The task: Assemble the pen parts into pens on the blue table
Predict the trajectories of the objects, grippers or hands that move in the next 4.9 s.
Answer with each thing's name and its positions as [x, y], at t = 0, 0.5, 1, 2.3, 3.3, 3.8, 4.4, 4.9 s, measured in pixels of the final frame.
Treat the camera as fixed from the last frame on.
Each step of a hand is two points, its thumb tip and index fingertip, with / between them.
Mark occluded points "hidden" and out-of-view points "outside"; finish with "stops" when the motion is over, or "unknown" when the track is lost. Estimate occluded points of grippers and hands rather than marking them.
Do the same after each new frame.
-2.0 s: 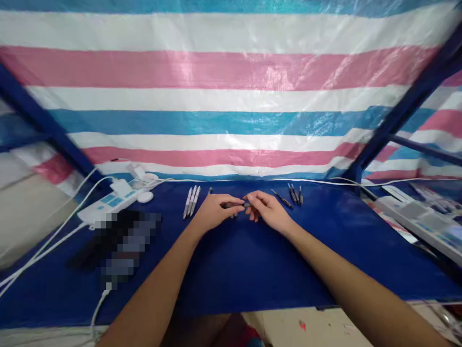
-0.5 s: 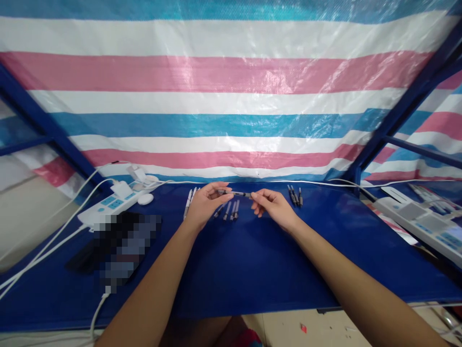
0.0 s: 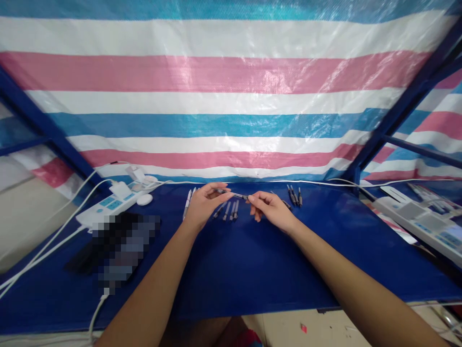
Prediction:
gray pen with dark grip: [235, 195] [233, 195] [210, 198] hidden hidden hidden [208, 199] [208, 199]
translucent gray pen barrel: [219, 210] [219, 210] [219, 210] [219, 204] [235, 199] [236, 200] [235, 207] [233, 208]
dark pen grip with refill: [287, 204] [287, 204] [287, 204] [277, 193] [260, 204] [260, 204] [256, 204] [255, 204]
left hand: [232, 195]/[227, 187] [229, 190]/[217, 174] [216, 199]/[217, 186] [223, 197]/[222, 193] [234, 201]/[240, 198] [234, 202]/[240, 197] [241, 210]/[246, 206] [244, 212]/[249, 208]
right hand: [249, 198]/[249, 205] [248, 196]/[244, 213] [249, 194]/[244, 213] [274, 193]/[273, 192] [251, 207]/[254, 203] [251, 206]/[254, 204] [248, 208]/[253, 205] [247, 209]/[253, 206]

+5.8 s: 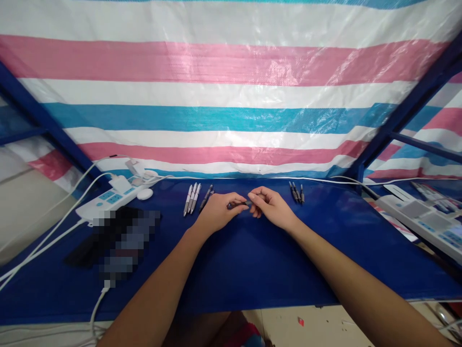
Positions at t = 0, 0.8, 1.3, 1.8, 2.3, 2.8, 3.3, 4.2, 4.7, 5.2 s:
translucent gray pen barrel: [235, 204] [234, 201] [235, 193] [235, 186] [236, 187] [234, 186] [229, 187] [211, 195] hidden hidden
translucent gray pen barrel: [226, 208] [226, 208] [226, 208] [226, 208] [226, 208] [226, 208] [226, 208] [226, 208] [223, 202] [219, 202]
dark pen grip with refill: [250, 203] [250, 201] [250, 192] [252, 189] [253, 190] [251, 190] [245, 195] hidden hidden hidden
dark pen grip with refill: [293, 192] [293, 192] [293, 192] [293, 192] [293, 192] [293, 192] [293, 192] [293, 192] [293, 192] [290, 182]
left hand: [246, 207]/[246, 206] [246, 206]/[243, 201] [233, 188]/[232, 189] [231, 188]/[228, 181] [232, 190]/[230, 182] [230, 187]/[228, 180] [231, 185]/[227, 178] [214, 197]/[216, 192] [228, 201]/[228, 199] [222, 202]/[224, 196]
right hand: [249, 196]/[249, 198] [248, 200]/[248, 201] [254, 192]/[253, 190] [256, 187]/[255, 189] [257, 184]/[257, 199] [253, 191]/[254, 192] [249, 192]/[250, 207] [235, 211]/[241, 222] [237, 216]/[241, 221] [284, 180]/[286, 184]

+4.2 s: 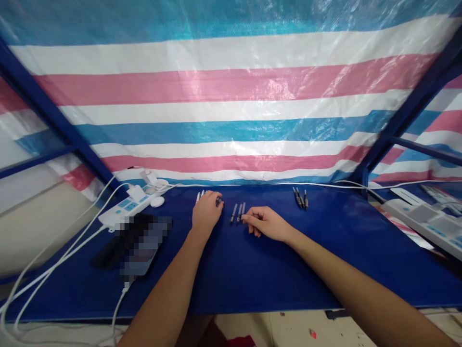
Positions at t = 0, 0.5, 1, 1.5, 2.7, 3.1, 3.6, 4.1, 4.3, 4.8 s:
translucent gray pen barrel: [233, 214] [230, 208] [226, 206] [228, 205] [238, 203] [239, 206] [242, 209] [241, 207] stops
dark pen grip with refill: [297, 198] [297, 198] [294, 187] [290, 196] [262, 204] [263, 205] [260, 208] [256, 205] stops
left hand: [221, 202]/[223, 198] [235, 206]/[235, 204] [229, 208]/[231, 202] [230, 191]/[228, 190] [243, 201]/[249, 203] [245, 206]/[250, 202] [247, 210]/[252, 208] [248, 209]/[250, 197] stops
right hand: [242, 216]/[247, 226] [244, 221]/[247, 225] [288, 185]/[291, 189] [291, 199]/[296, 202] [255, 209]/[260, 208] [256, 209]/[260, 207] [254, 213]/[252, 210] [254, 207]/[253, 203] stops

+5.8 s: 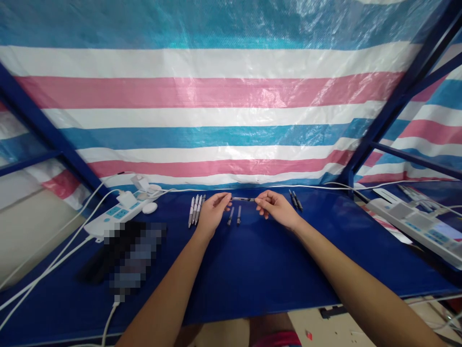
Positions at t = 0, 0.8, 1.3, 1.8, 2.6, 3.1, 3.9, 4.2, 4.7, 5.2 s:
translucent gray pen barrel: [238, 199] [238, 196] [238, 196] [235, 196] [207, 196] hidden hidden hidden hidden hidden
translucent gray pen barrel: [231, 216] [231, 216] [231, 216] [231, 216] [231, 216] [231, 216] [227, 213] [230, 202] [235, 201] [236, 206]
dark pen grip with refill: [293, 200] [293, 200] [293, 200] [293, 200] [293, 200] [293, 200] [285, 195] [262, 193] [257, 202] [256, 206]
left hand: [232, 196]/[231, 195] [235, 198]/[230, 194] [235, 198]/[230, 194] [234, 198]/[230, 193] [215, 195]/[211, 193] [219, 204]/[218, 199] [226, 216]/[228, 203] [233, 206]/[232, 202] [235, 207]/[235, 203] [237, 208]/[243, 202]
right hand: [255, 200]/[258, 202] [256, 201]/[256, 200] [255, 201]/[256, 202] [253, 204]/[253, 208] [253, 203]/[250, 214] [251, 205]/[251, 214] [277, 200]/[282, 196] [264, 197]/[265, 198] [258, 206]/[255, 205] [258, 208]/[253, 208]

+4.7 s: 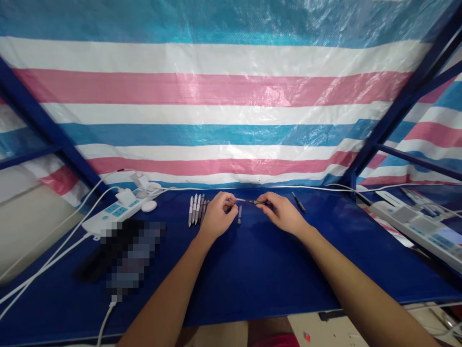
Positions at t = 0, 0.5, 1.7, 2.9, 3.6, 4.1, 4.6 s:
translucent gray pen barrel: [237, 200] [237, 206] [240, 218] [238, 213] [242, 202] stops
dark pen grip with refill: [259, 202] [258, 206] [255, 215] [253, 210] [258, 202] stops
left hand: [236, 206]/[236, 203] [238, 208]/[244, 202] [249, 218]/[253, 215] [246, 213]/[249, 211] [240, 205]/[240, 199] stops
right hand: [260, 206]/[257, 205] [260, 209]/[254, 208] [253, 205]/[259, 223] [254, 207]/[258, 220] [260, 197]/[260, 209] [262, 196]/[262, 205] [263, 193]/[266, 213]

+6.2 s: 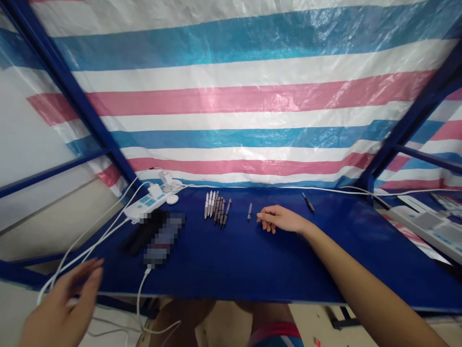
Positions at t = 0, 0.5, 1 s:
black smartphone: [143, 232] [154, 224] hidden

